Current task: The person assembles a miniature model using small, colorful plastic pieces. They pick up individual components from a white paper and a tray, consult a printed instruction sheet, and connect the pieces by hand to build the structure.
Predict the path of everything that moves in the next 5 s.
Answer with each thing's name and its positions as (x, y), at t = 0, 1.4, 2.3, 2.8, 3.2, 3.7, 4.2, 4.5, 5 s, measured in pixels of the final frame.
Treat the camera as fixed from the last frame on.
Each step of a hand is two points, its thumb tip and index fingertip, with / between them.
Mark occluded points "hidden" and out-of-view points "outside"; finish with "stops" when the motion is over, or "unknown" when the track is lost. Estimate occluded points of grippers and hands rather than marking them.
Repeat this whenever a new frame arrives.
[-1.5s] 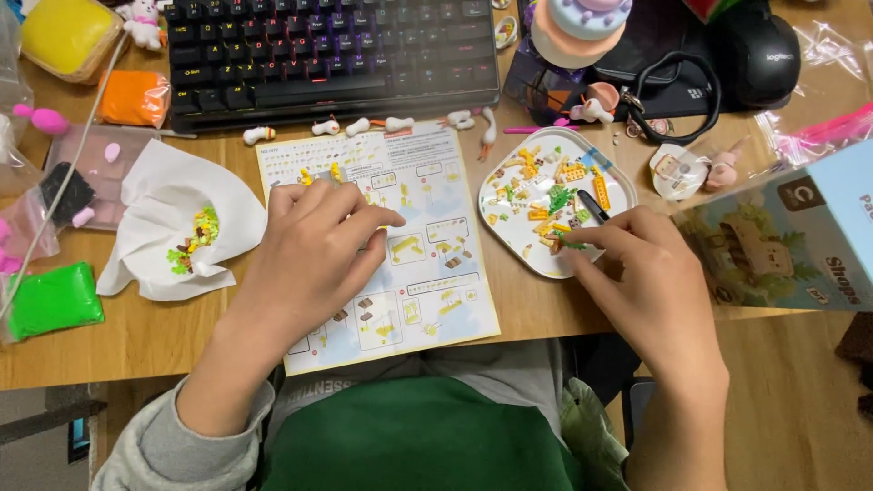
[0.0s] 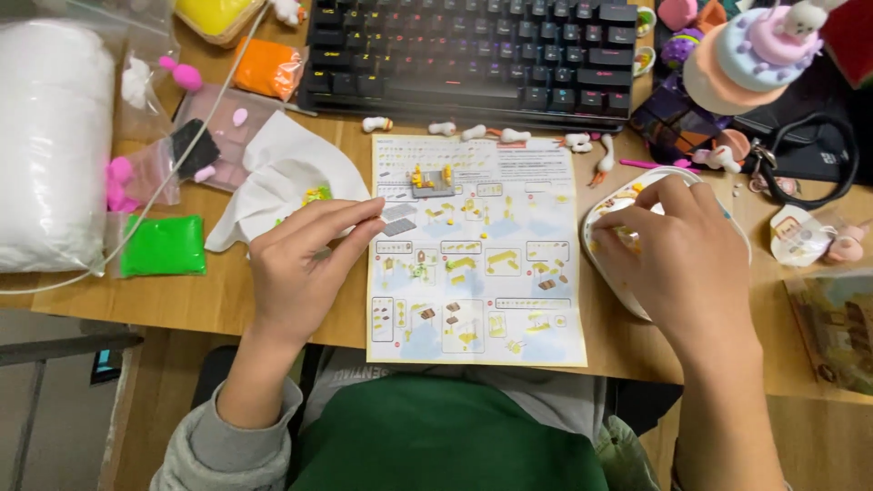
small brown and yellow brick piece: hidden (453, 244) (449, 247) (445, 240) (421, 232) hidden hidden hidden hidden
left hand: (379, 223)/(377, 206) (435, 256)/(443, 222) (437, 258)/(450, 228) (434, 245)/(431, 206) (418, 240)/(413, 197) (345, 212)/(333, 191) (360, 220)/(354, 191) (348, 218)/(343, 193) (408, 227)/(427, 214)
right hand: (608, 229)/(607, 229) (472, 240)/(469, 243) (455, 249)/(454, 234) (453, 247)/(447, 230) (444, 253)/(442, 227) (517, 242)/(517, 227) (511, 247)/(508, 237) (525, 244)/(521, 234) (706, 238)/(704, 230)

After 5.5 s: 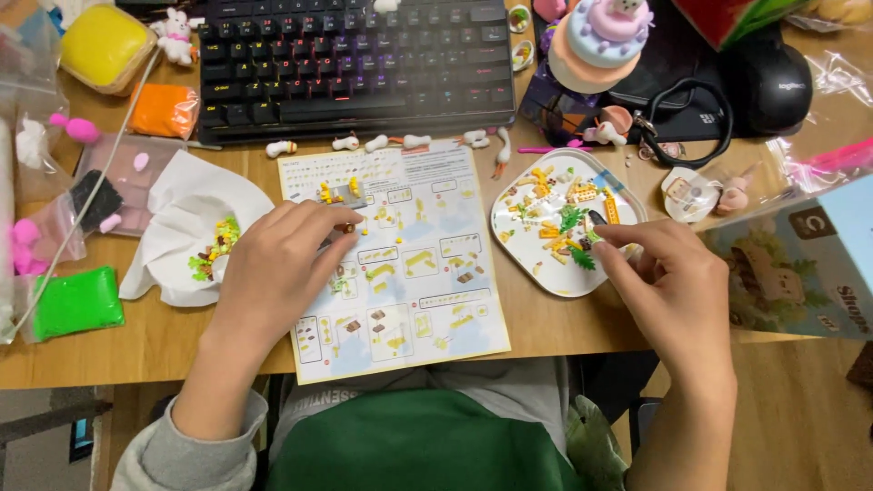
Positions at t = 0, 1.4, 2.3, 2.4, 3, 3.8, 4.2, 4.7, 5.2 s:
left hand: (352, 238)/(350, 224) (500, 296)/(510, 264) (508, 266)/(511, 227) (507, 267)/(510, 228) (533, 232)/(546, 215) (419, 232)/(406, 233) (438, 230)/(435, 219) (445, 246)/(444, 236) (446, 248)/(447, 238)
right hand: (602, 246)/(595, 236) (566, 294)/(565, 295) (528, 271)/(524, 262) (528, 270)/(523, 263) (585, 223)/(576, 229) (647, 274)/(631, 265) (618, 275)/(632, 292) (597, 285)/(629, 299) (576, 290)/(561, 278)

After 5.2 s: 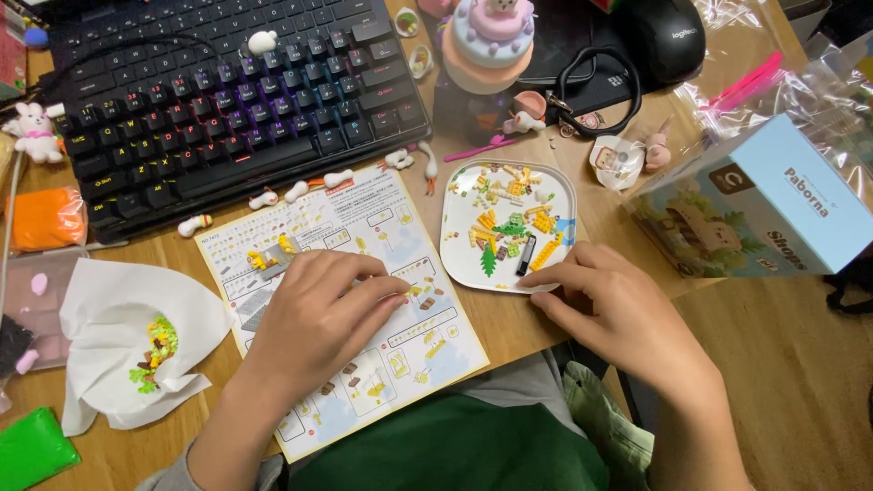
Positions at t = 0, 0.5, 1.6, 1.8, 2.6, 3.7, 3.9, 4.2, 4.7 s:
left hand: (399, 300)/(397, 290) (405, 300)/(406, 290) (263, 315)/(246, 308) (315, 295)/(301, 296) (203, 351)/(201, 342) (262, 375)/(243, 353) (257, 375)/(240, 355) (221, 384)/(199, 364) outside
right hand: (540, 300)/(522, 289) (538, 272)/(527, 252) (493, 215)/(514, 219) (364, 287)/(384, 274) (346, 304)/(329, 295) (331, 359)/(303, 333) (340, 349)/(311, 326) (345, 337)/(317, 309) (314, 356)/(292, 332)

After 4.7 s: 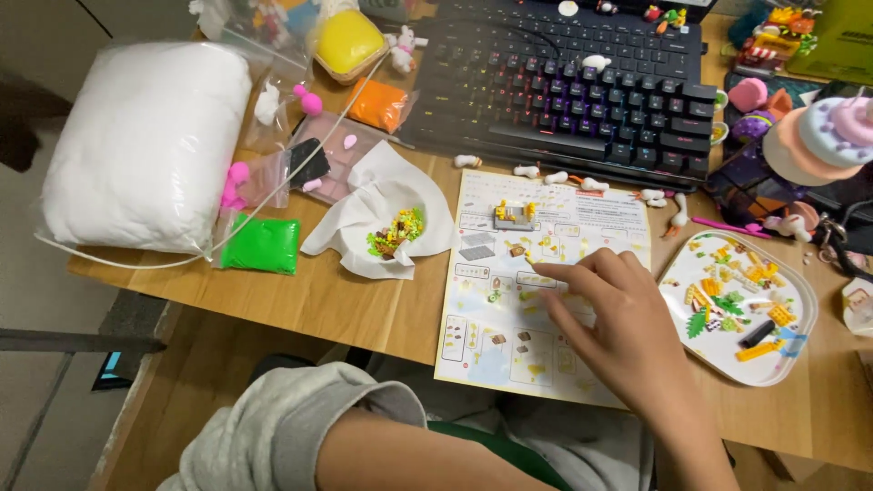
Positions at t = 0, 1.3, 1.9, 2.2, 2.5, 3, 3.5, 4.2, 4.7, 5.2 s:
tiny light green and white piece: hidden hidden (564, 286) (530, 279) (517, 277) (493, 275) (493, 272) (491, 273) stops
left hand: (523, 411)/(596, 296) (448, 311)/(482, 255) (462, 284)/(485, 270) (514, 278)/(526, 261) (511, 284)/(518, 268) (484, 281)/(489, 275) stops
right hand: (546, 298)/(537, 269) (529, 290)/(512, 274) (561, 292)/(569, 291) (537, 284)/(530, 280) (526, 277)/(518, 277) (570, 286)/(562, 277) (588, 270)/(581, 262) (565, 250)/(571, 248) (570, 251)/(571, 250) (530, 287)/(530, 282)

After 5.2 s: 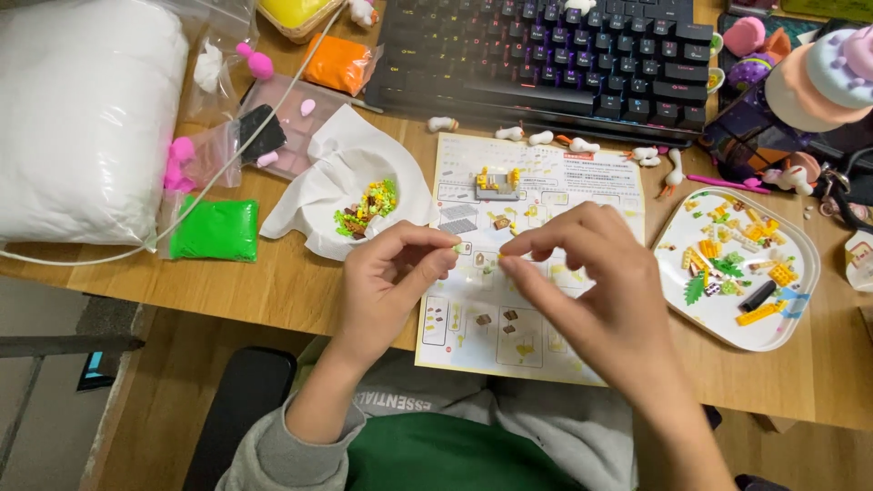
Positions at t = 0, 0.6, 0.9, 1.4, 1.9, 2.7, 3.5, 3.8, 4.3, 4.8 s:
tiny light green and white piece: (457, 248) (464, 263) (465, 268) (474, 268) (495, 230) (509, 214) (539, 222) (534, 229) (536, 234) (536, 227)
tiny yellow brick: (499, 256) (469, 263) (470, 268) (478, 268) (498, 228) (512, 212) (542, 221) (539, 228) (539, 233) (531, 220)
left hand: (453, 257)/(455, 246) (459, 267)/(460, 258) (459, 271)/(459, 265) (466, 271)/(469, 263) (490, 237)/(493, 225) (505, 220)/(509, 212) (532, 222)/(541, 210) (531, 229)/(541, 215) (533, 235)/(545, 223) (524, 221)/(536, 212)
right hand: (505, 263)/(505, 256) (476, 267)/(479, 263) (476, 272)/(478, 265) (484, 273)/(487, 267) (503, 231)/(510, 228) (517, 211)/(522, 209) (541, 232)/(550, 207) (534, 239)/(541, 217) (533, 244)/(540, 221) (529, 249)/(536, 211)

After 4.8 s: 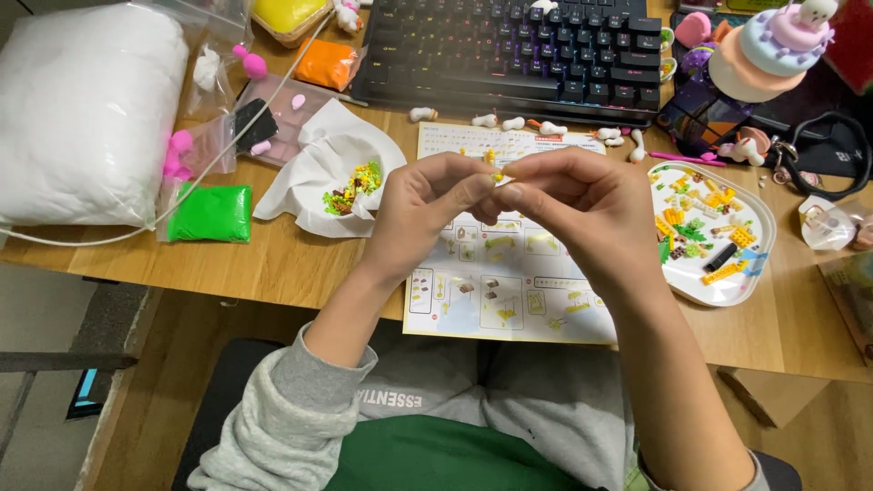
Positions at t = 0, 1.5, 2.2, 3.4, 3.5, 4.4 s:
tiny light green and white piece: (502, 181) (466, 249) (471, 195) hidden hidden (460, 184)
left hand: (491, 177)/(502, 171) (456, 196)/(447, 195) (472, 201)/(480, 177) (448, 175)/(451, 177) (450, 175)/(453, 176) (455, 186)/(458, 181)
right hand: (495, 198)/(500, 166) (474, 256)/(469, 241) (480, 192)/(478, 195) (500, 190)/(512, 188) (501, 190)/(510, 188) (471, 186)/(472, 182)

